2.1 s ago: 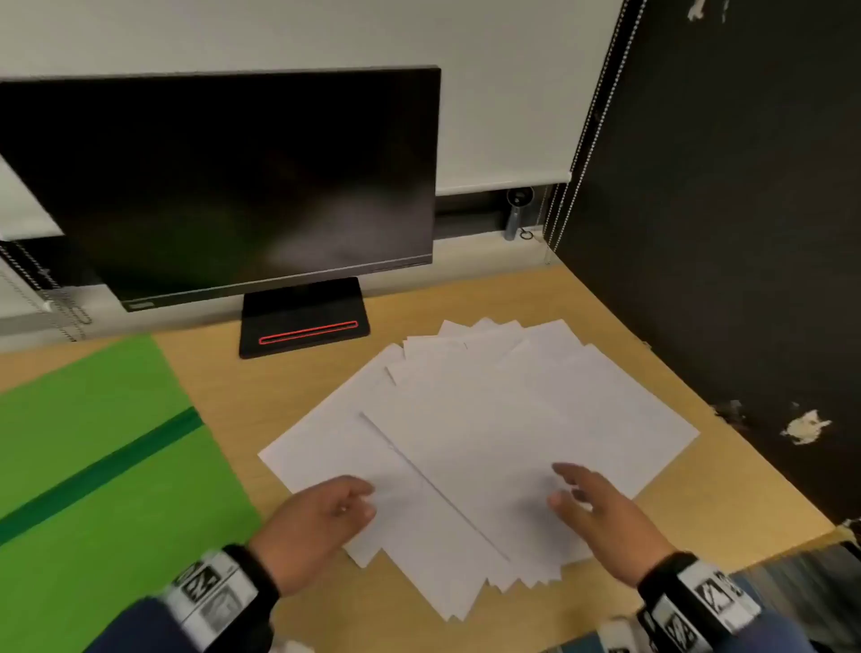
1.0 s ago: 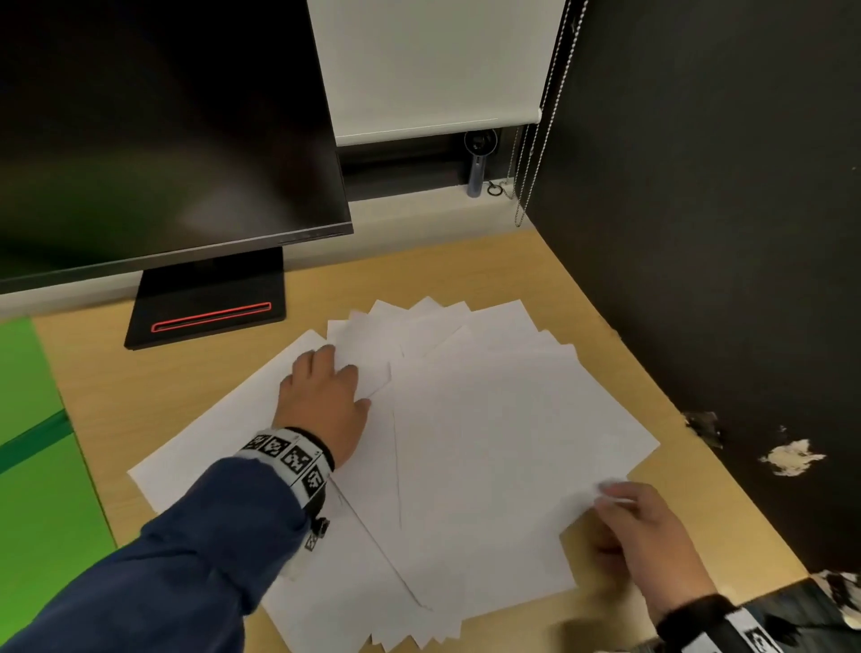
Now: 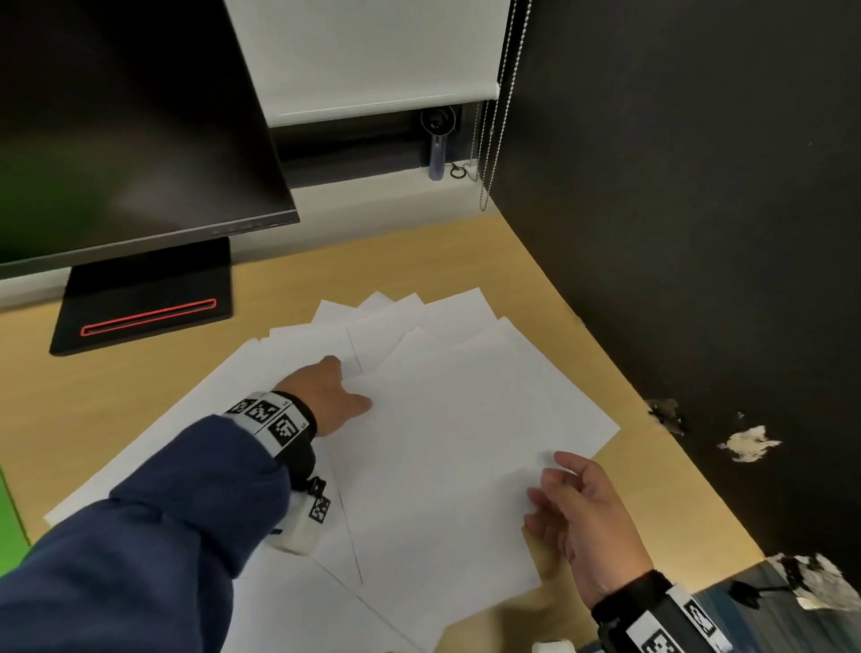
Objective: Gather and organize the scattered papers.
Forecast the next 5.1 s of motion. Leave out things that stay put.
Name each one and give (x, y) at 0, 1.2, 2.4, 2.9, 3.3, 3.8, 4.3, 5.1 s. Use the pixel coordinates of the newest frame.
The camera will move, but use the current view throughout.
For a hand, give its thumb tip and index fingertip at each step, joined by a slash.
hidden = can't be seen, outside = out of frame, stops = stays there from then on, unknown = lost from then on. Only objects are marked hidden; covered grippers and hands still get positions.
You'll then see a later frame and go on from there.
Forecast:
stack of white paper sheets: (451, 464) (469, 440) (467, 435) (470, 401) (435, 466) (472, 463) (480, 469) (475, 473)
left hand: (367, 399)/(338, 381) (407, 405)/(406, 384) (401, 385)/(391, 390) (407, 392)/(412, 368) (367, 429)/(355, 410) (292, 415)/(275, 402) (275, 364)/(251, 384) (217, 401)/(215, 373)
right hand: (543, 480)/(545, 457) (582, 465)/(596, 444) (534, 402)/(545, 386) (557, 395)/(567, 384) (504, 444)/(493, 436) (534, 467)/(529, 448) (549, 476)/(541, 459) (552, 467)/(549, 453)

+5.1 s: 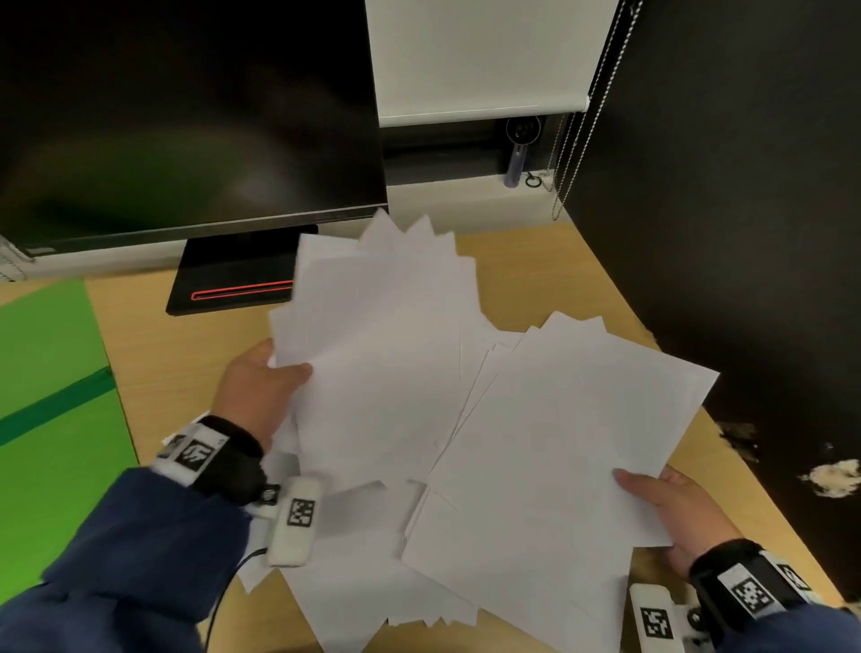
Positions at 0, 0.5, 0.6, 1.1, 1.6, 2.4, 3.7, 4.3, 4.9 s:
stack of white paper sheets: (538, 464) (460, 430) (474, 458) (485, 462) (489, 453) (497, 464) (497, 475) (616, 469) (627, 472)
left hand: (311, 364)/(312, 339) (329, 416)/(322, 390) (374, 440)/(368, 412) (379, 367)/(378, 377) (367, 439)/(367, 450) (419, 377)/(396, 413) (427, 446)/(419, 412) (264, 422)/(230, 395) (340, 412)/(354, 407)
right hand: (613, 473)/(611, 459) (591, 471)/(584, 457) (592, 472)/(583, 454) (587, 459)/(578, 449) (585, 463)/(574, 457) (579, 434)/(574, 432) (540, 463)/(543, 456) (666, 502)/(664, 504) (672, 500)/(668, 495)

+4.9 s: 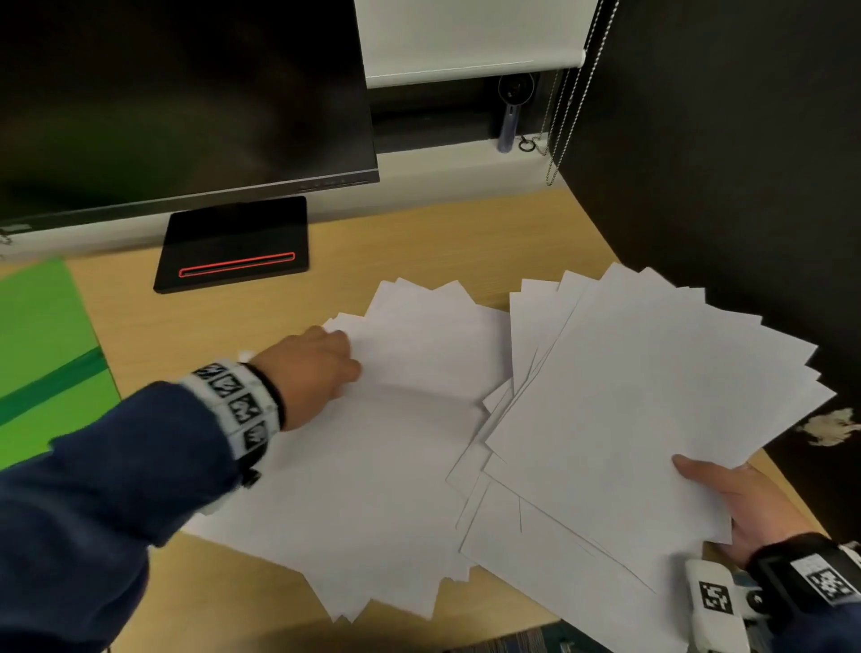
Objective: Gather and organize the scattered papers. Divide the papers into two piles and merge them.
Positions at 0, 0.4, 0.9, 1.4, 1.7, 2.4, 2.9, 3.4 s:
stack of white paper sheets: (626, 431) (625, 435) (671, 460) (673, 464) (676, 465) (626, 433) (524, 368) (552, 444)
left hand: (339, 384)/(353, 378) (381, 416)/(404, 368) (385, 412)/(389, 388) (396, 379)/(398, 349) (404, 372)/(393, 336) (325, 331)/(334, 314) (369, 289)/(376, 256) (485, 394)/(485, 396)
right hand: (670, 455)/(666, 451) (676, 466)/(666, 456) (724, 500)/(721, 503) (721, 502)/(718, 512) (727, 500)/(725, 502) (680, 463)/(672, 454) (640, 430)/(632, 416) (618, 444)/(614, 433)

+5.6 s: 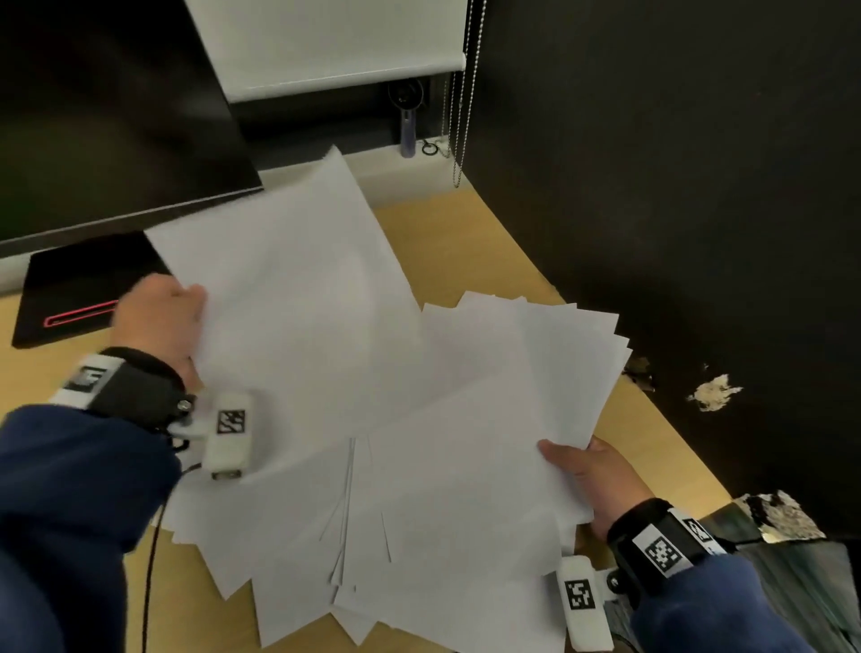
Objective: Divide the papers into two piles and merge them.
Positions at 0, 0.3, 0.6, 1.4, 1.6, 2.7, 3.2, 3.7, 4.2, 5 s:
stack of white paper sheets: (471, 458) (454, 470) (476, 470) (555, 465) (557, 463) (483, 449) (458, 450) (480, 460) (534, 464) (550, 472)
left hand: (207, 289)/(203, 311) (352, 364)/(348, 358) (414, 389)/(399, 362) (229, 365)/(209, 346) (279, 393)/(220, 363) unknown
right hand: (541, 448)/(535, 434) (539, 426)/(533, 428) (515, 448)/(515, 445) (615, 486)/(613, 471) (613, 483)/(613, 472) (550, 453)/(547, 434) (542, 457)/(539, 436) (547, 424)/(536, 428) (598, 485)/(588, 462) (609, 491)/(599, 467)

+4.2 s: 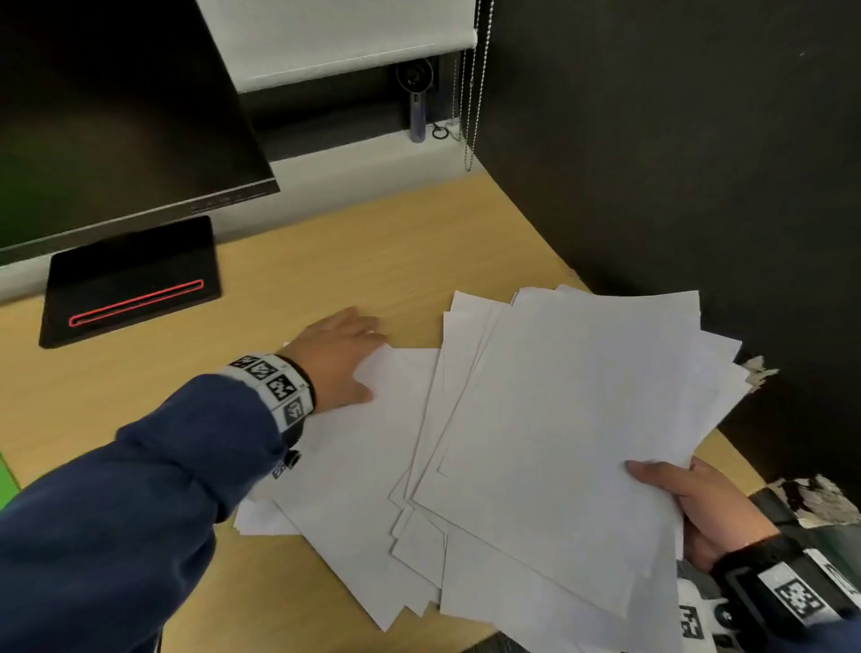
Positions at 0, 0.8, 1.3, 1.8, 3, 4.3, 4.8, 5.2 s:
stack of white paper sheets: (558, 451) (575, 459) (548, 442) (426, 424) (414, 421) (410, 440) (411, 427) (412, 428)
left hand: (376, 392)/(386, 333) (371, 428)/(358, 376) (259, 405)/(268, 390) (4, 387)/(34, 374) (321, 364)/(297, 366) (323, 350)/(327, 367) (326, 329)/(335, 335) (300, 326)/(294, 312)
right hand: (626, 471)/(614, 448) (637, 477)/(626, 453) (607, 463)/(596, 440) (493, 416)/(488, 394) (477, 378)/(470, 376) (478, 382)/(473, 379) (473, 388)/(467, 383) (467, 405)/(462, 403)

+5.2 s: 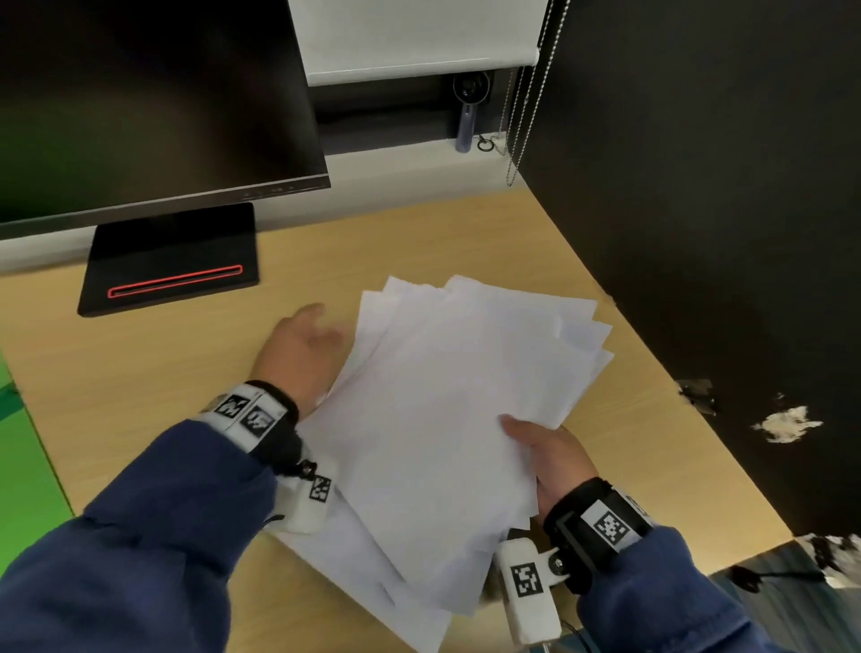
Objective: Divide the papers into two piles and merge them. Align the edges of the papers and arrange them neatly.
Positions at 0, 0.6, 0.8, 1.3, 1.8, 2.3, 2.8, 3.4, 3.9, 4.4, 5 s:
stack of white paper sheets: (437, 438) (408, 405) (382, 407) (361, 411) (350, 400) (354, 387) (317, 416) (327, 421) (323, 426) (321, 444) (332, 428)
left hand: (340, 323)/(333, 308) (297, 477)/(291, 446) (256, 478)/(256, 443) (266, 442)/(262, 420) (260, 412)/(250, 405) (274, 429)/(276, 425) (212, 455)/(216, 436) (224, 466)/(230, 449) (212, 449)/(209, 444) (208, 471)/(205, 444) (244, 437)/(243, 419)
right hand: (496, 421)/(489, 418) (443, 446)/(425, 445) (537, 411)/(491, 411) (477, 385)/(476, 374) (459, 394)/(460, 362) (447, 353)/(453, 336) (417, 371)/(417, 367) (436, 354)/(446, 337) (457, 360)/(439, 374) (438, 372)/(434, 379) (419, 387)/(419, 377)

